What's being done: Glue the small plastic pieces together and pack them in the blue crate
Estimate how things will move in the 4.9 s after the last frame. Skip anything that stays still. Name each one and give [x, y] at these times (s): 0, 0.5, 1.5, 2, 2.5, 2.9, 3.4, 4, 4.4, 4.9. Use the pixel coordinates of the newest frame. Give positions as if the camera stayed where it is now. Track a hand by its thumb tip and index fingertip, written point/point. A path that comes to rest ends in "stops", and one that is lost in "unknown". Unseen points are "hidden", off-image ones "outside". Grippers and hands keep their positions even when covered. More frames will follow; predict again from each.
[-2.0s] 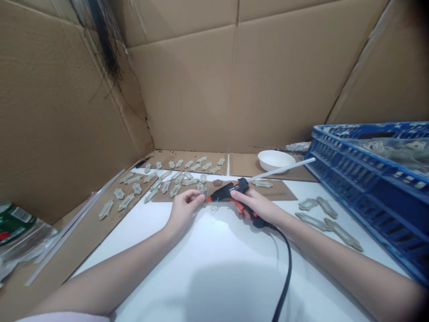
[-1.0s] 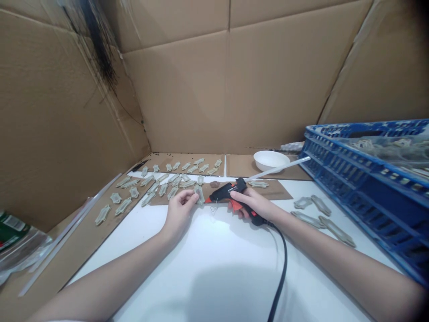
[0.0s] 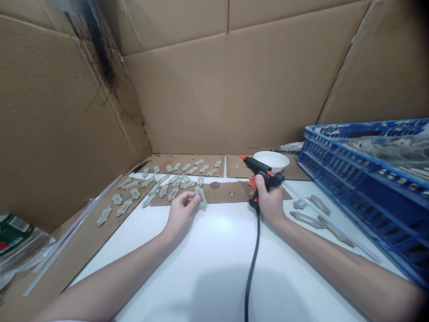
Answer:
black and orange hot glue gun: [260, 173] [262, 173] [271, 173] [293, 161] [293, 161] [248, 190] [231, 215] [229, 216] stops
small grey plastic piece: [200, 196] [212, 206] [234, 164] stops
small grey plastic piece: [258, 183] [258, 183] [258, 183] [258, 183] [254, 186] [201, 190] [201, 198] stops
left hand: [201, 196]/[200, 200] [213, 208]/[211, 210] [233, 162]/[230, 164] [255, 173]/[252, 177] [252, 188]/[253, 186] [206, 196]/[201, 194] [206, 196]/[200, 198] [206, 204]/[201, 203] stops
right hand: [257, 176]/[249, 181] [260, 176]/[250, 182] [270, 171]/[259, 174] [292, 164]/[279, 168] [291, 163]/[278, 166] [247, 197]/[247, 194] [239, 215]/[236, 213] [234, 219]/[236, 214] [232, 223]/[239, 217] [234, 222]/[238, 217]

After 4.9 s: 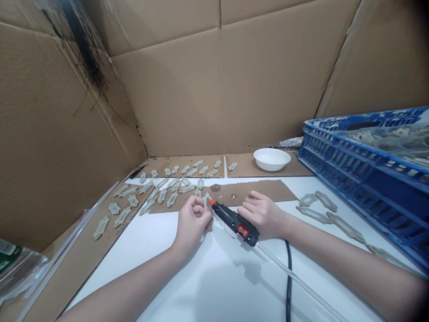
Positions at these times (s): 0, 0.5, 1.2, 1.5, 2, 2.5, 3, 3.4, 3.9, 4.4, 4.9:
black and orange hot glue gun: [237, 224] [237, 223] [235, 208] [240, 196] stops
small grey plastic piece: [207, 204] [206, 203] [184, 190] [189, 192] [203, 200] stops
left hand: [211, 212]/[205, 210] [209, 214]/[204, 210] [190, 195]/[187, 194] [193, 195]/[190, 200] [204, 201]/[201, 205] [207, 202]/[204, 207] [210, 203]/[207, 206] [210, 203]/[207, 205] [211, 203]/[208, 205] [210, 203]/[208, 206] [207, 201]/[205, 203]
right hand: [240, 227]/[244, 220] [240, 225]/[246, 220] [235, 217]/[238, 213] [237, 193]/[238, 210] [240, 190]/[239, 207] [239, 191]/[242, 211] [239, 192]/[241, 209] [238, 193]/[243, 211] [237, 193]/[244, 210] [237, 193]/[245, 211] [237, 194]/[241, 210]

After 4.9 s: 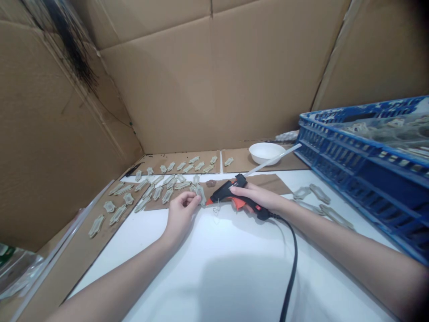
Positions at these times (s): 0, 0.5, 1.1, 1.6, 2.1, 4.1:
black and orange hot glue gun: [235, 191] [237, 189] [238, 187] [238, 182] [258, 169] [246, 180]
small grey plastic piece: [375, 243] [375, 243] [375, 243] [375, 243] [375, 243] [400, 253]
left hand: [201, 197]/[199, 198] [198, 196]/[197, 197] [198, 196]/[198, 202] [200, 195]/[195, 203] [201, 195]/[200, 199] [388, 242]/[358, 196]
right hand: [231, 188]/[235, 204] [233, 183]/[236, 203] [235, 179]/[235, 199] [237, 178]/[232, 192] [255, 169]/[250, 181] [241, 176]/[237, 194]

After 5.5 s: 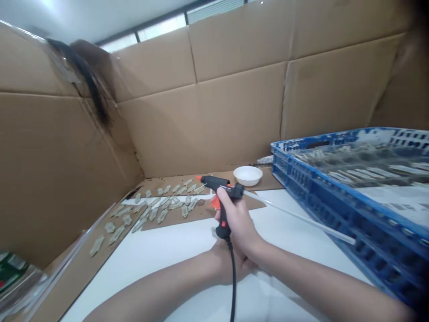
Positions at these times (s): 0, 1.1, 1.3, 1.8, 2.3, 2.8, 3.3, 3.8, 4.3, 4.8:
black and orange hot glue gun: [223, 193] [220, 205] [218, 205] [206, 226] [198, 242] [197, 245] [199, 247] stops
small grey plastic piece: hidden [189, 241] [184, 239] [167, 227] [169, 229] [171, 231] stops
left hand: [253, 259]/[255, 240] [183, 244]/[191, 237] [181, 241]/[183, 241] [170, 225]/[169, 230] [172, 231]/[173, 223] [173, 233]/[175, 226] stops
right hand: [221, 189]/[214, 204] [218, 206]/[215, 214] [215, 208]/[213, 217] [204, 233]/[208, 235] [202, 245]/[202, 242] [201, 245]/[203, 244] [202, 247]/[206, 246] stops

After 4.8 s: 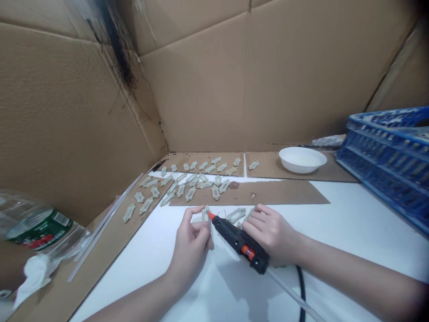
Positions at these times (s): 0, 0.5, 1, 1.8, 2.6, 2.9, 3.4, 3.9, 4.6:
black and orange hot glue gun: [241, 242] [241, 240] [242, 241] [242, 242] [240, 236] [240, 242] [246, 215] stops
small grey plastic piece: [206, 216] [205, 215] [206, 214] [206, 214] [204, 214] [178, 203] [194, 204] [201, 211] [204, 213]
left hand: [209, 218]/[206, 211] [210, 218]/[207, 209] [209, 219]/[207, 209] [208, 219]/[206, 209] [204, 217]/[201, 206] [184, 205]/[183, 205] [197, 207]/[194, 210] [203, 210]/[199, 217] [206, 213]/[200, 219]
right hand: [244, 241]/[253, 240] [246, 239]/[254, 240] [247, 239]/[255, 241] [247, 241]/[255, 241] [246, 235]/[252, 237] [245, 243]/[246, 238] [242, 218]/[245, 227] [243, 209]/[244, 226] [242, 212]/[245, 229]

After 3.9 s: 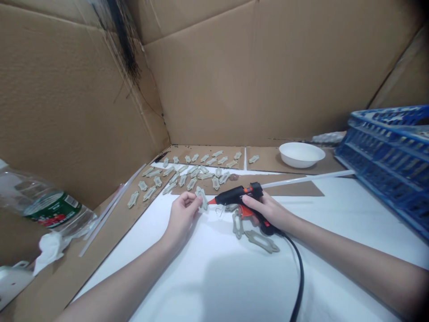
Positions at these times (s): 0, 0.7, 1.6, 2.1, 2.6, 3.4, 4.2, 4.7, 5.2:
black and orange hot glue gun: [245, 200] [246, 201] [246, 200] [246, 200] [246, 199] [246, 201] [264, 180] [268, 175] [267, 171]
right hand: [241, 197]/[241, 213] [240, 199]/[242, 216] [240, 197]/[247, 216] [241, 197]/[249, 217] [241, 198]/[253, 216] [240, 201]/[244, 216] [261, 178]/[251, 190] [269, 173]/[259, 185] [268, 168]/[259, 179]

